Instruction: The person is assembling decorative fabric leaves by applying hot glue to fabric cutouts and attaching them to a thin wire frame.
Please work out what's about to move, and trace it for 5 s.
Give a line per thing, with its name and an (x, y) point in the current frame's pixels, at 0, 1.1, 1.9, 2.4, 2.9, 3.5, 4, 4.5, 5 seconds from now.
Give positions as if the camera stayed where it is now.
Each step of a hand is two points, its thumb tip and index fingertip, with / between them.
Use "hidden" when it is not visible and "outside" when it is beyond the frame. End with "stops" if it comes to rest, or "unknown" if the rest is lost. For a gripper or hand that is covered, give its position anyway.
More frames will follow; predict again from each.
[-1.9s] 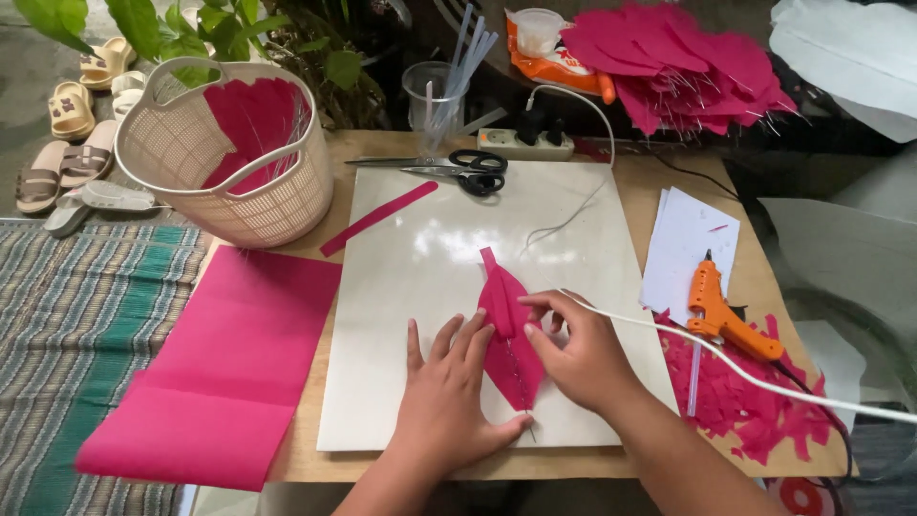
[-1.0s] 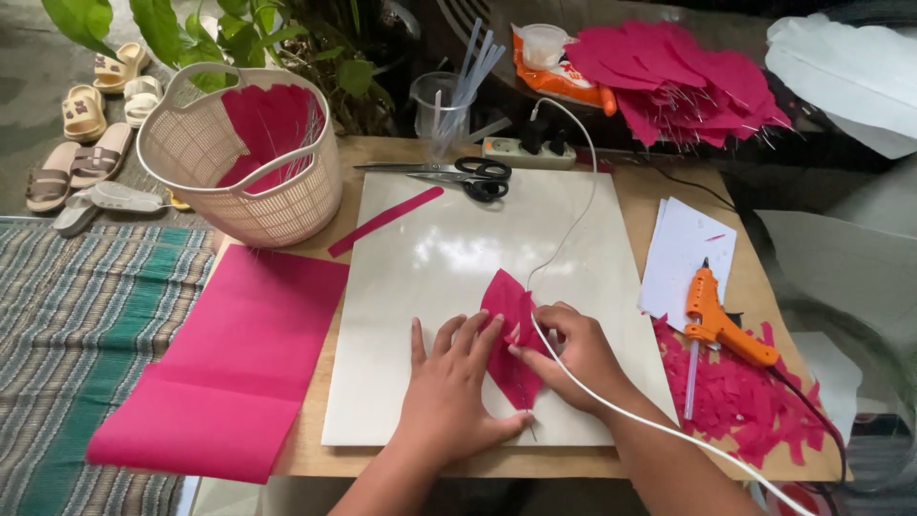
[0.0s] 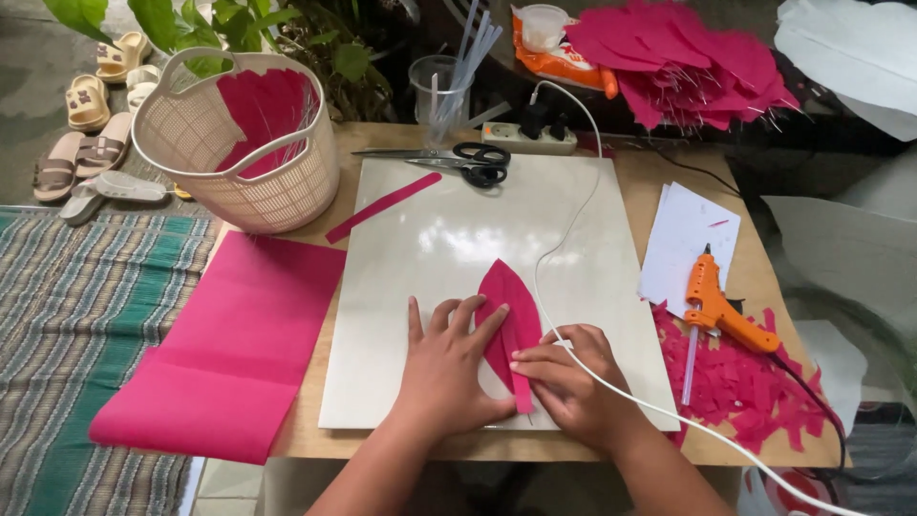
right hand: (530, 382)/(516, 368) (534, 385)/(518, 374) (559, 408)/(517, 380) (557, 422)/(522, 397) (561, 384)/(518, 342) (578, 357)/(547, 323) (542, 354)/(542, 352) (552, 369)/(516, 285) (543, 379)/(510, 295)

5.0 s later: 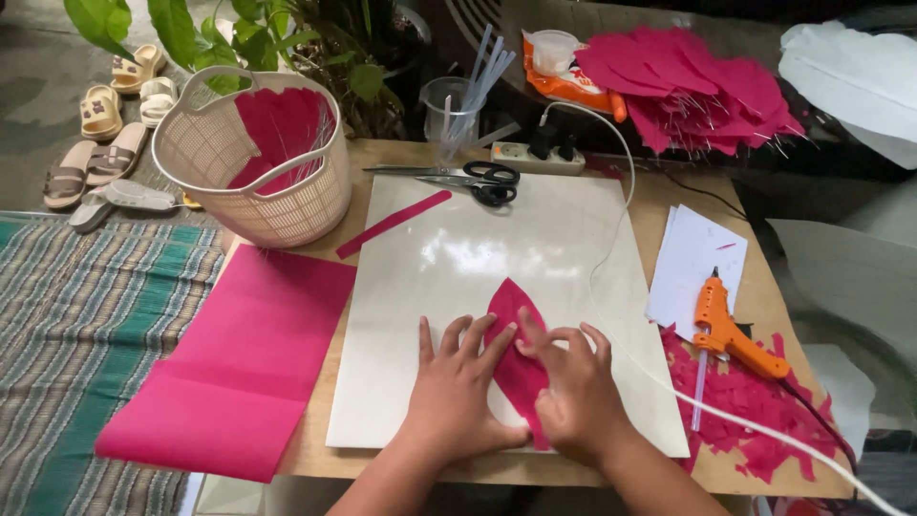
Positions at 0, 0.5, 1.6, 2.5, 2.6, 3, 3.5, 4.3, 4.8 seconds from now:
right hand: (553, 397)/(522, 313) (541, 411)/(503, 333) (560, 452)/(534, 371) (569, 450)/(518, 368) (575, 436)/(538, 353) (567, 429)/(524, 354) (572, 391)/(534, 321) (533, 393)/(508, 318) (553, 390)/(513, 311)

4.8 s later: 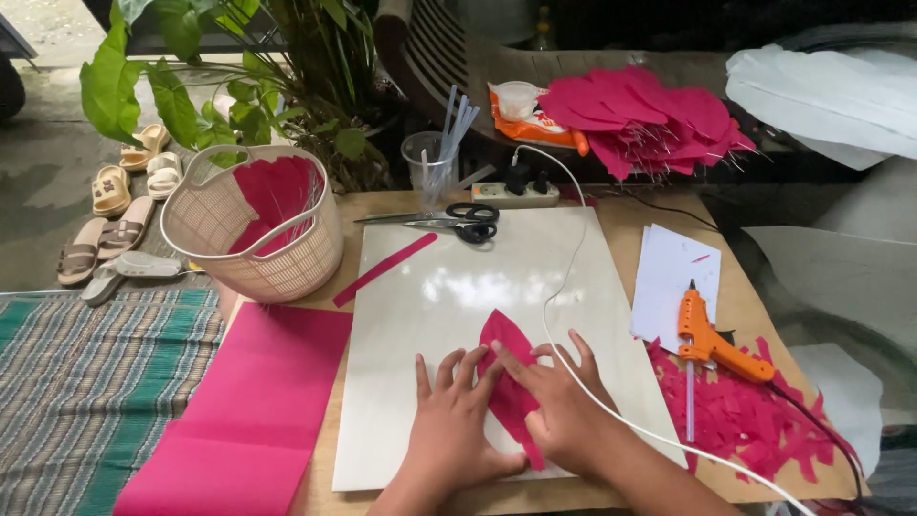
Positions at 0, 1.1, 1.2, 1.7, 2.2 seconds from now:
pink fabric leaf: (510, 378) (518, 392) (495, 405) (448, 423) (415, 423)
left hand: (521, 459)/(497, 357) (509, 470)/(518, 424) (494, 439)/(496, 427) (444, 429)/(399, 397) (420, 428)/(392, 384)
right hand: (546, 416)/(500, 341) (536, 439)/(526, 434) (512, 417)/(495, 391) (499, 228)/(495, 215) (512, 232)/(497, 219)

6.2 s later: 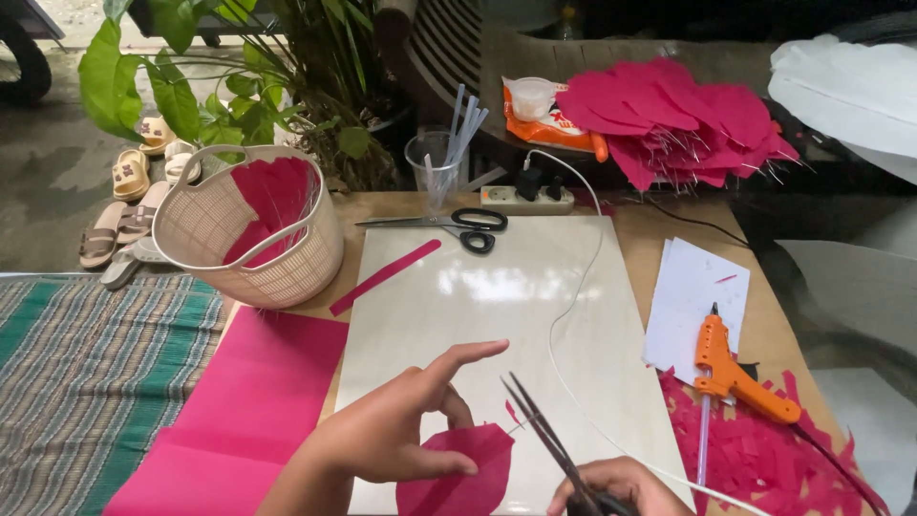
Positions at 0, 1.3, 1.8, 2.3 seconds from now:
small black-handled scissors: (567, 467) (527, 430) (527, 432) hidden
left hand: (463, 477)/(499, 340) (463, 480)/(473, 468) (535, 467)/(549, 443) (496, 434)/(502, 415)
right hand: (590, 505)/(557, 496) (558, 460)/(544, 432) unknown

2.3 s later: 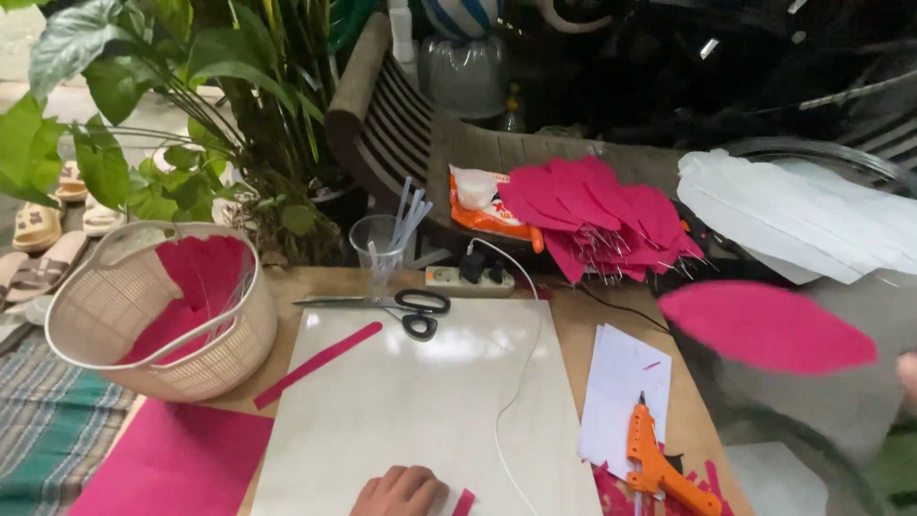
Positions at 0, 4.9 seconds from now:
orange hot glue gun: (656, 464) (736, 379)

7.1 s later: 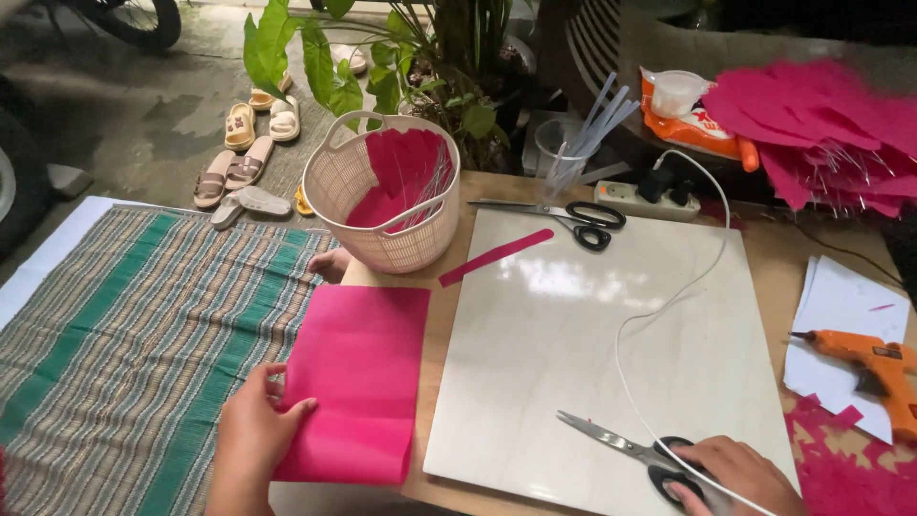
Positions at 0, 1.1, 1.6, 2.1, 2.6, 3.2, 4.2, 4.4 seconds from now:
small black-handled scissors: (642, 454) (660, 430) (668, 441) (677, 456) (689, 473) (689, 473) (689, 473) hidden
large pink fabric sheet: (352, 384) (423, 365) (518, 362) (500, 424) (558, 414) (591, 379) (557, 410) (536, 415)
left hand: (312, 410)/(283, 376) (359, 391)/(322, 272) (418, 419)/(445, 322) (490, 322)/(488, 316) (531, 362)/(551, 280) (483, 361)/(483, 328) (470, 362)/(481, 347) (462, 372)/(464, 354)
right hand: (674, 496)/(677, 457) (645, 478)/(639, 459) (626, 346)/(610, 317) outside (625, 385)/(612, 388) (675, 347)/(669, 337) (640, 401)/(635, 357) (613, 412)/(617, 364)

